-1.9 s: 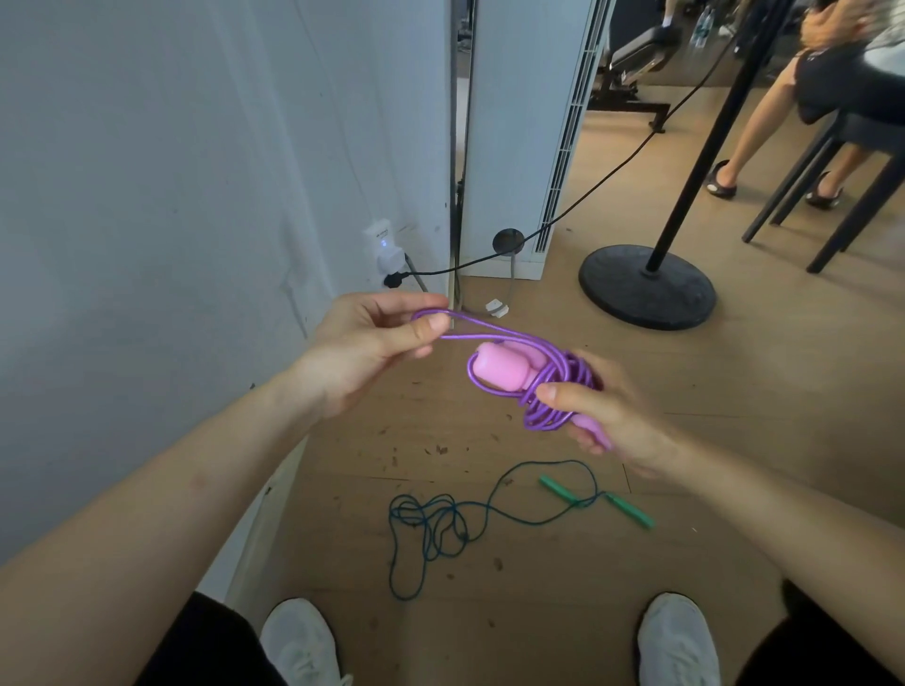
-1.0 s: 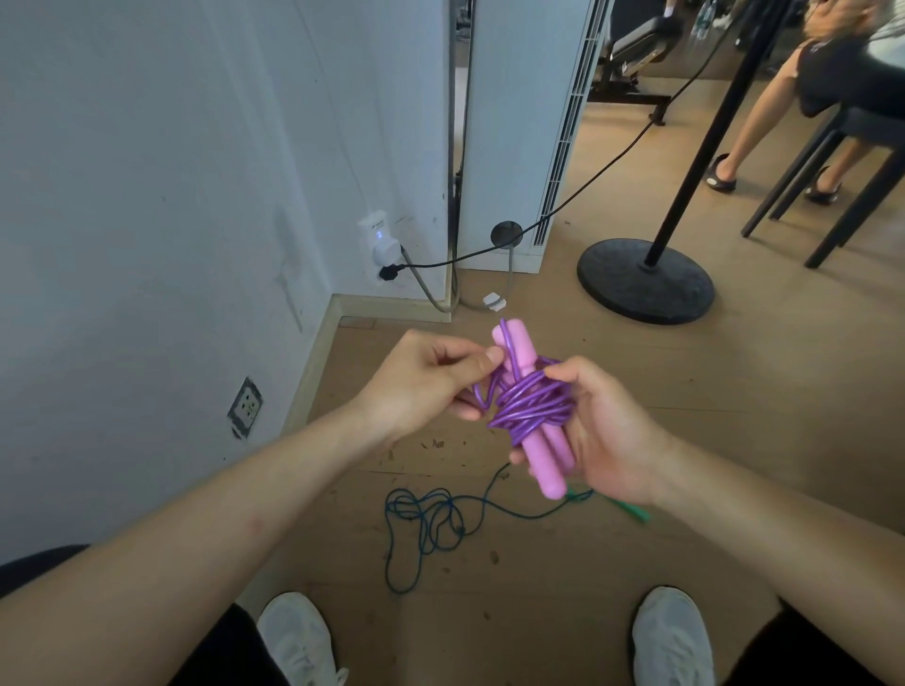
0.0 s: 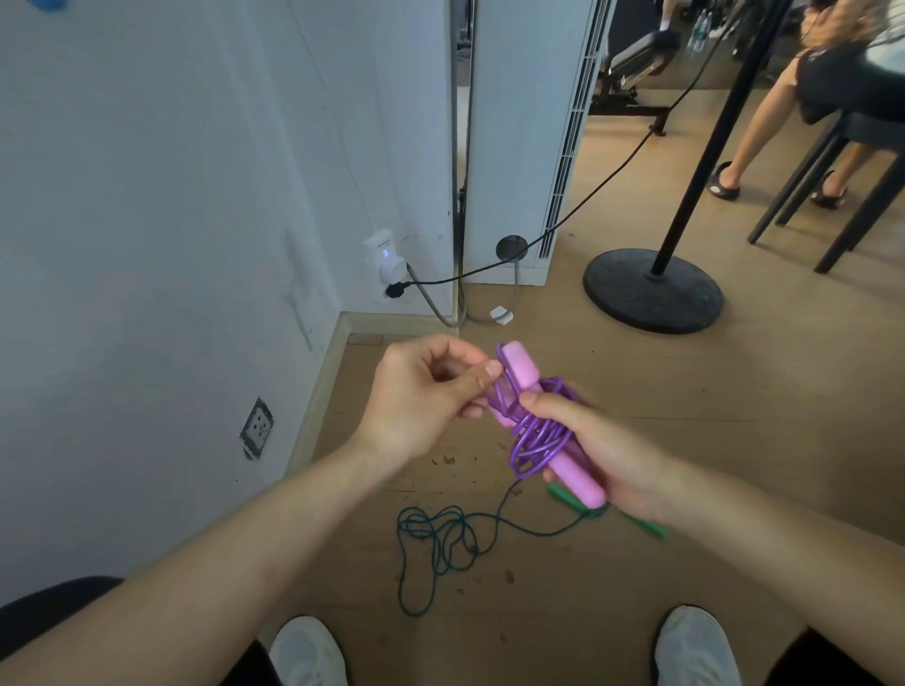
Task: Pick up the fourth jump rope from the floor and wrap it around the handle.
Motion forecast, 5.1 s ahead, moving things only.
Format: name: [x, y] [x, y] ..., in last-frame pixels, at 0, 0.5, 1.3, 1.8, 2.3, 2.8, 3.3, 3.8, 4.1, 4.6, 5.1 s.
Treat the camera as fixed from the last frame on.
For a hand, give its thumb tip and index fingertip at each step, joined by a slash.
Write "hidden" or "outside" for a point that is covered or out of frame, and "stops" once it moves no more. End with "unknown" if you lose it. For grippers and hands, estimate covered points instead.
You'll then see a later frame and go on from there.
purple jump rope with pink handles: [543, 426] [530, 416] [527, 399] [524, 375] [519, 398] [512, 405] [510, 385] [525, 378] [528, 370] [512, 396] [464, 400]
left hand: [493, 369]/[488, 370] [487, 375]/[485, 359] [475, 375]/[479, 365] [482, 334]/[493, 322] [478, 383]/[484, 344] [466, 373]/[478, 366] [459, 335]/[470, 326] [475, 367]/[476, 368] [504, 365]/[506, 371] [458, 318]/[474, 336] [433, 309]/[427, 321]
right hand: [516, 403]/[507, 402] [508, 411]/[514, 356] [508, 391]/[514, 335] [511, 356]/[504, 329] [500, 384]/[492, 369] [486, 383]/[477, 386] [490, 363]/[480, 366] [513, 355]/[515, 350] [523, 334]/[501, 338] [499, 394]/[493, 377] [521, 409]/[498, 346]

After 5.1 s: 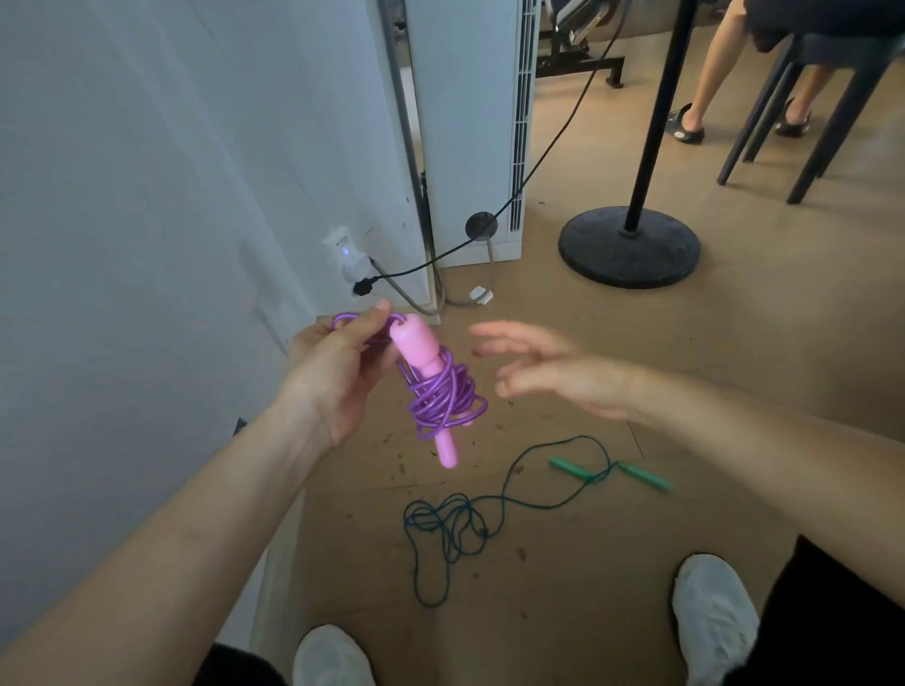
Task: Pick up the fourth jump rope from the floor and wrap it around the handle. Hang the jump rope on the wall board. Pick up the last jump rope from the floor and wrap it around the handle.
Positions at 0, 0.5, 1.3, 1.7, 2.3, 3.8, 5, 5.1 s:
purple jump rope with pink handles: [440, 392] [461, 403] [427, 395] [377, 377] outside hidden hidden hidden
left hand: [389, 304]/[385, 318] [418, 321]/[412, 333] [421, 338]/[425, 342] [294, 278]/[303, 243] unknown
right hand: [495, 393]/[466, 331] [475, 440]/[439, 372] [432, 349]/[416, 327] [334, 273]/[324, 255] unknown

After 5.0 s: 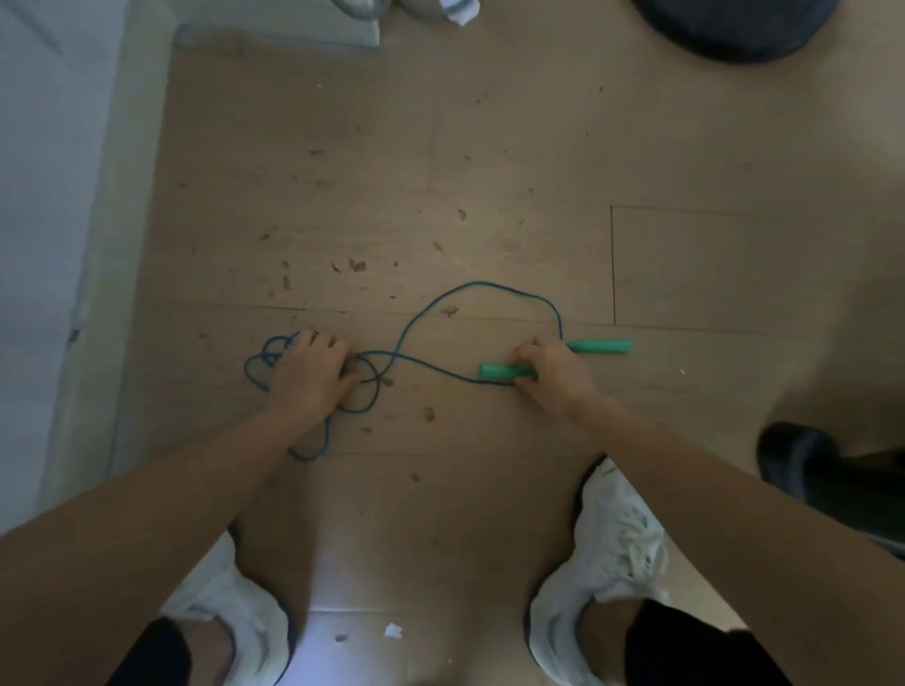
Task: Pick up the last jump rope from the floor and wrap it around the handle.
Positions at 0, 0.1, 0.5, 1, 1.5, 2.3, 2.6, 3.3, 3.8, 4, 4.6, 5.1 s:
blue jump rope with green handles: [424, 354] [420, 354] [430, 354] [444, 350] [522, 322] hidden hidden hidden hidden hidden hidden hidden
left hand: [359, 376]/[343, 361] [336, 373]/[321, 371] [357, 352]/[358, 353] [523, 374]/[527, 341] [516, 311]/[518, 316] [216, 95]/[263, 159] [159, 161]/[211, 115] unknown
right hand: [521, 378]/[514, 361] [521, 371]/[519, 355] [578, 348]/[583, 336] [574, 381]/[576, 365] [537, 323]/[525, 317] [439, 243]/[409, 290] [267, 252]/[286, 289] unknown

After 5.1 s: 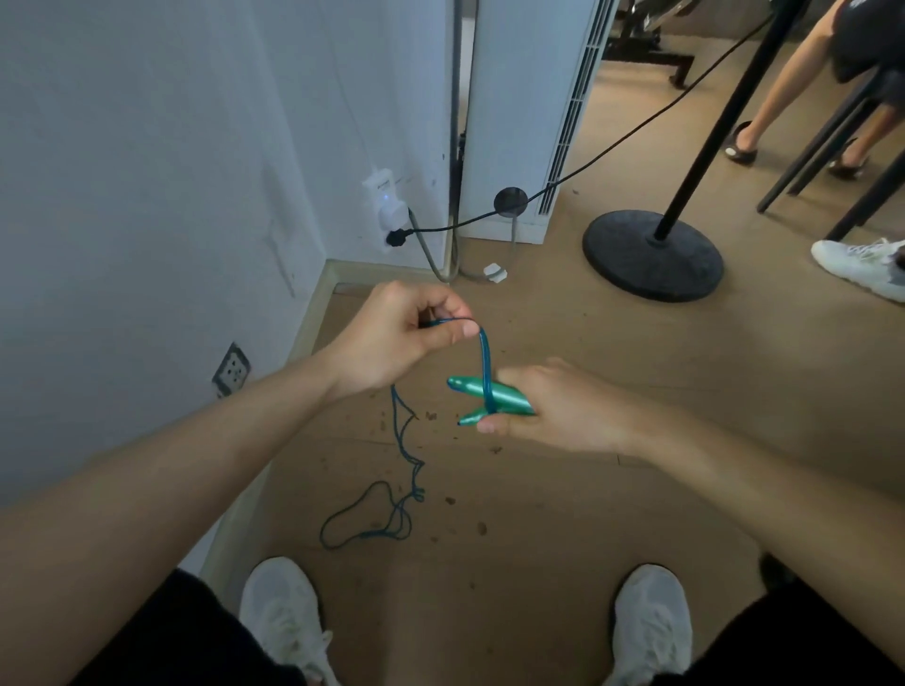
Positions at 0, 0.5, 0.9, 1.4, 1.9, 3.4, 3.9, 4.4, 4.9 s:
blue jump rope with green handles: [488, 399] [522, 318] [550, 284] [532, 350] [505, 387] [534, 370] [539, 378] [586, 280] [546, 358]
left hand: [472, 329]/[467, 330] [427, 322]/[425, 319] [460, 363]/[455, 368] [501, 384]/[511, 378] [474, 327]/[469, 325] [498, 359]/[490, 364] [473, 334]/[462, 335] [451, 357]/[451, 360] [524, 393]/[532, 384]
right hand: [473, 426]/[511, 420] [533, 339]/[539, 346] [563, 298]/[557, 290] [541, 359]/[549, 342] [525, 401]/[494, 354] [550, 389]/[521, 354] [543, 375]/[522, 339] [598, 273]/[592, 267] [539, 368]/[532, 347]

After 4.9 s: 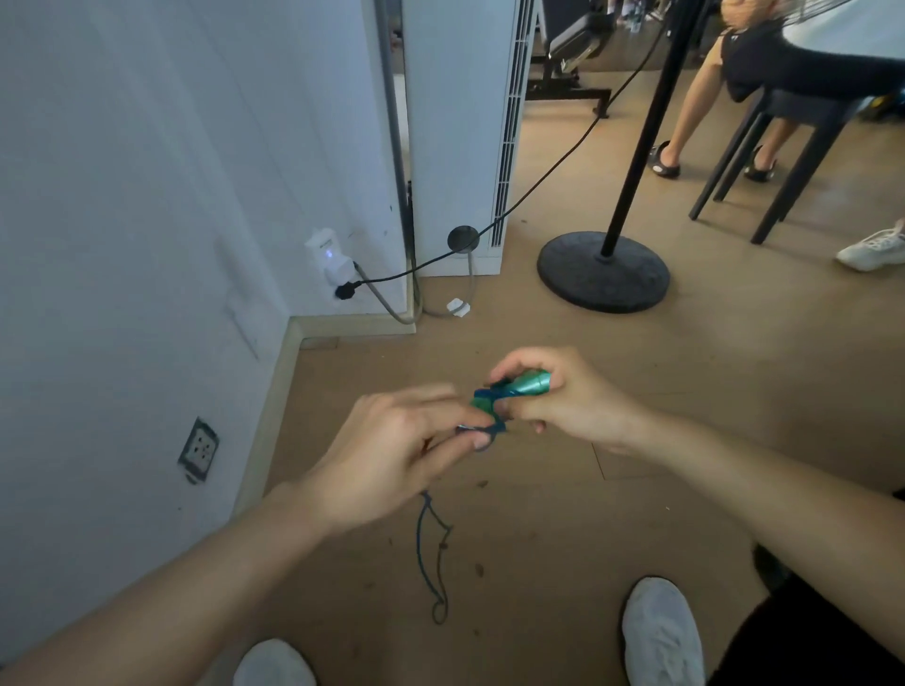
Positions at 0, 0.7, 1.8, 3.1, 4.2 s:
blue jump rope with green handles: [502, 397] [503, 386] [514, 436] [536, 345] [538, 398]
left hand: [484, 437]/[492, 427] [431, 384]/[424, 394] [450, 396]/[451, 382] [481, 466]/[491, 457] [436, 389]/[442, 383]
right hand: [499, 407]/[489, 387] [510, 372]/[473, 349] [503, 419]/[501, 421] [544, 320]/[529, 326] [530, 377]/[493, 354]

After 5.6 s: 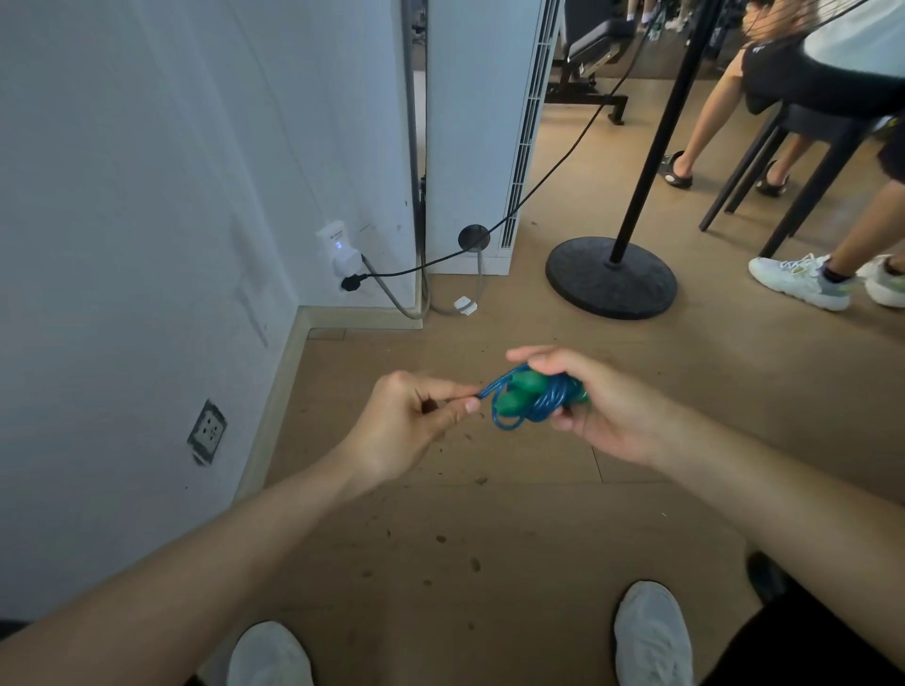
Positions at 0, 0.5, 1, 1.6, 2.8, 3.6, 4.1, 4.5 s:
blue jump rope with green handles: [537, 395] [518, 400] [524, 413] [513, 400] [502, 395] [512, 402] [504, 418] [521, 422]
left hand: [473, 403]/[486, 388] [492, 423]/[476, 444] [494, 421]/[504, 435] [462, 362]/[474, 365] [474, 418]/[465, 391] [470, 410]/[467, 388] [463, 424]/[454, 412] [467, 431]/[467, 418]
right hand: [527, 369]/[505, 363] [514, 376]/[512, 369] [508, 418]/[488, 393] [503, 386]/[497, 377] [480, 408]/[476, 377] [482, 429]/[490, 391] [482, 448]/[481, 408] [487, 435]/[489, 406]

